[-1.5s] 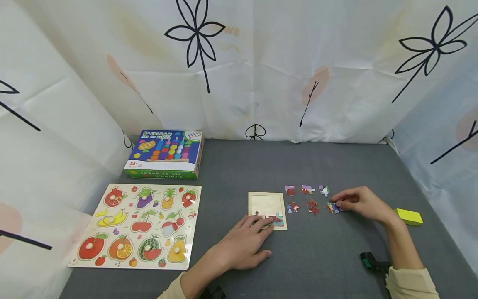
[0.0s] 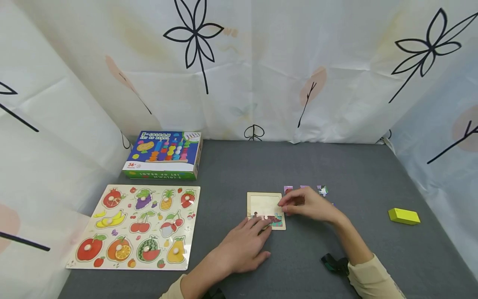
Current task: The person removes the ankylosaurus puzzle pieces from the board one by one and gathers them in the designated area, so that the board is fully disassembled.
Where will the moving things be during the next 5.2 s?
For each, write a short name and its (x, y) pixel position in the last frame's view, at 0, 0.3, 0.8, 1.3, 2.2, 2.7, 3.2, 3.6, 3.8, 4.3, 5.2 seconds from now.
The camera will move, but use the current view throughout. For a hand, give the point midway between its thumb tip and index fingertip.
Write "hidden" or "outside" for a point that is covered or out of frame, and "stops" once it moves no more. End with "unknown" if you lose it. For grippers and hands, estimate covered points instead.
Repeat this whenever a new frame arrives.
jigsaw corner piece, teal edge with red and white: (254, 216) (254, 216) (256, 219) (257, 219) (280, 215) (294, 223) (295, 227) stops
left hand: (271, 244) (271, 245) (271, 251) stops
right hand: (281, 210) (266, 211) (257, 215) (257, 217) (282, 211) (295, 218) (294, 222) (296, 223) (296, 221) (289, 220) (267, 218)

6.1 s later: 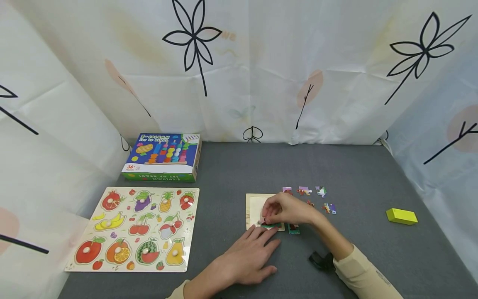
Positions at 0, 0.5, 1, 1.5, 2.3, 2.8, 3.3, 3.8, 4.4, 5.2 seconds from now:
jigsaw edge piece, red-brown with green strip: (267, 223) (276, 220) (298, 221) (311, 226) (315, 228) stops
right hand: (264, 222) (277, 218) (300, 220) (311, 225) (315, 225) (306, 223) (290, 221) (276, 219) (277, 218) (283, 217)

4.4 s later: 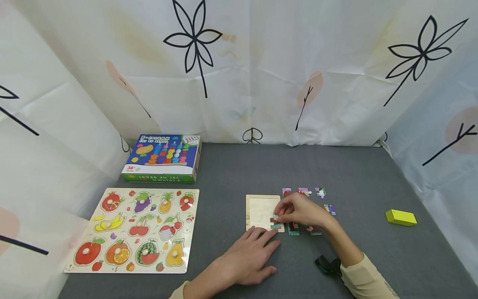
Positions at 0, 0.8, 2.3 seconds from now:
jigsaw corner piece, mostly teal with red: (276, 223) (280, 222) (336, 230)
right hand: (276, 219) (282, 218) (338, 226)

